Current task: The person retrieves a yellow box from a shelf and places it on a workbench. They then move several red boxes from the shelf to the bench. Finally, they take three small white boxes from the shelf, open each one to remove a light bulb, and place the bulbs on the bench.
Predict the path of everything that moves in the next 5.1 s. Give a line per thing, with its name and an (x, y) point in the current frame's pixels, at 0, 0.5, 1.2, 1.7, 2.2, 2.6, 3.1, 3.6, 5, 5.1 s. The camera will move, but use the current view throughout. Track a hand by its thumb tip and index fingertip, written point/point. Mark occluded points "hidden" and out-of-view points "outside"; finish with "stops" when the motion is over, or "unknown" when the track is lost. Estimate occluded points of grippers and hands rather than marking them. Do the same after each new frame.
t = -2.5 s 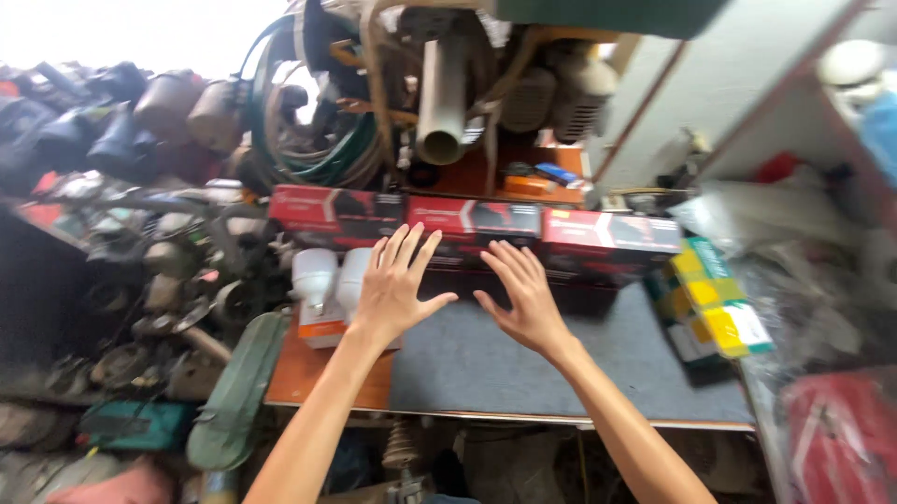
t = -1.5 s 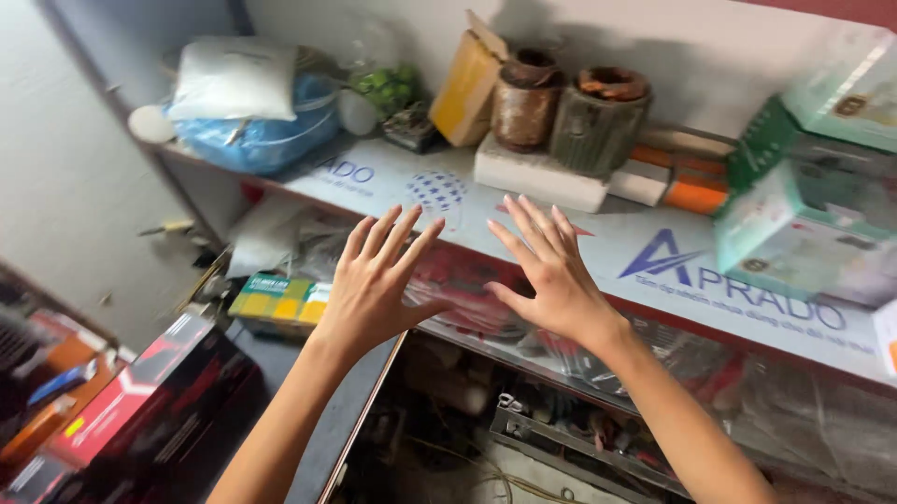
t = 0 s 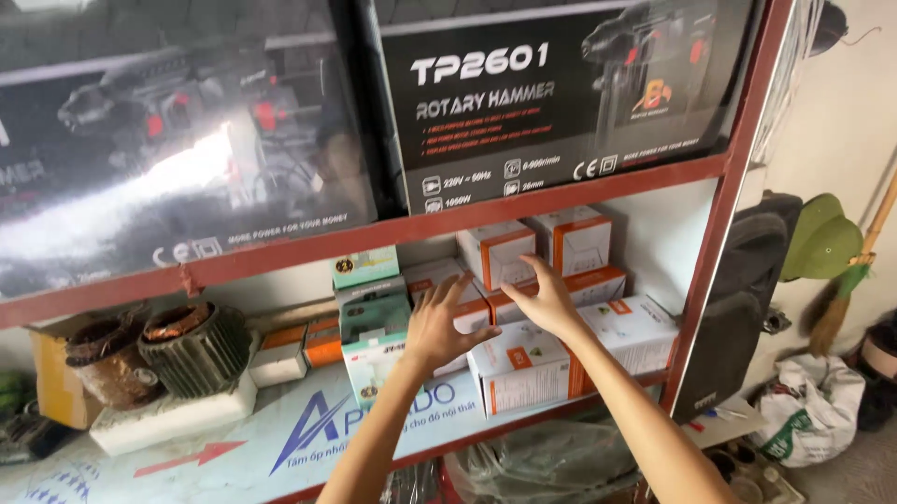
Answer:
white and orange light bulb box: (498, 253) (513, 255) (503, 275) (515, 274) (376, 383) outside outside outside outside outside
left hand: (497, 335)/(468, 273) (520, 289)/(474, 247) (468, 261)/(464, 269) (482, 306)/(478, 289) (315, 377)/(287, 341) outside outside outside outside outside
right hand: (504, 287)/(524, 256) (523, 256)/(551, 242) (537, 255)/(537, 277) (546, 269)/(542, 269) (410, 378)/(401, 338) outside/(228, 468) outside outside outside outside

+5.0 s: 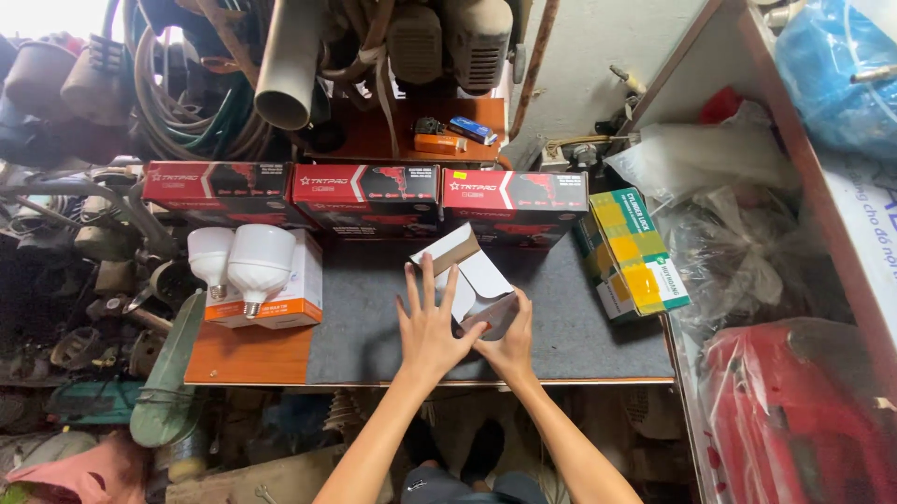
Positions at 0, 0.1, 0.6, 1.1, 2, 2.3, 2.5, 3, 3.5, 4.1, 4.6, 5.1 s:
white and orange light bulb box: (472, 287) (475, 285) (495, 301) (492, 305) (488, 312) (491, 301) (487, 301) (479, 292) (464, 290) (484, 280) (473, 277) (478, 287)
white LED light bulb: hidden hidden hidden hidden (486, 305) (488, 292) (483, 303) (487, 299) (467, 289) (396, 272) (431, 320) (426, 298)
left hand: (482, 325)/(450, 263) (483, 322)/(456, 264) (498, 313)/(460, 281) (482, 309)/(471, 303) (467, 297)/(472, 280) (456, 314)/(482, 281) (458, 319)/(474, 276) (467, 326)/(475, 281) (462, 323)/(457, 251) (406, 307)/(391, 226) (425, 348)/(460, 280) (412, 332)/(446, 275)
right hand: (465, 330)/(514, 286) (466, 332)/(519, 291) (492, 327)/(526, 295) (501, 322)/(521, 289) (505, 312)/(515, 303) (540, 285)/(532, 298) (527, 273)/(521, 289) (468, 342)/(528, 285) (465, 337)/(514, 276) (466, 320)/(528, 256) (469, 309)/(492, 267) (480, 258)/(470, 242)

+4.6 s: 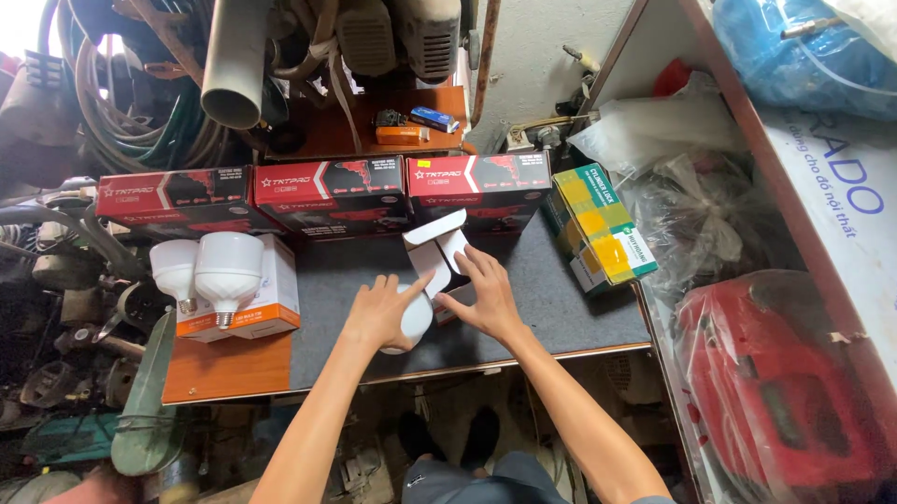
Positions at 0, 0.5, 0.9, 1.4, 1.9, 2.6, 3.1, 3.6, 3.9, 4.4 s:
white and orange light bulb box: (443, 267) (447, 275) (439, 267) (441, 271) (437, 274) (403, 264) (377, 272) (350, 289) (338, 283) (343, 289)
white LED light bulb: (406, 315) (399, 294) (394, 300) (407, 311) (398, 313) (382, 297) (348, 292) (310, 267) (307, 256) (303, 260)
left hand: (403, 343)/(431, 272) (389, 329)/(417, 268) (386, 336)/(407, 272) (403, 349)/(416, 259) (394, 350)/(420, 275) (395, 314)/(351, 272) (353, 286)/(322, 266) (311, 239)/(281, 243) (316, 225)/(276, 224) (312, 239)/(284, 222)
right hand: (442, 299)/(460, 255) (446, 247)/(435, 233) (449, 260)/(441, 252) (451, 263)/(442, 253) (445, 292)/(442, 254) (412, 272)/(425, 230) (387, 261)/(397, 238) (350, 245)/(352, 239) (350, 237)/(343, 250) (369, 288)/(367, 302)

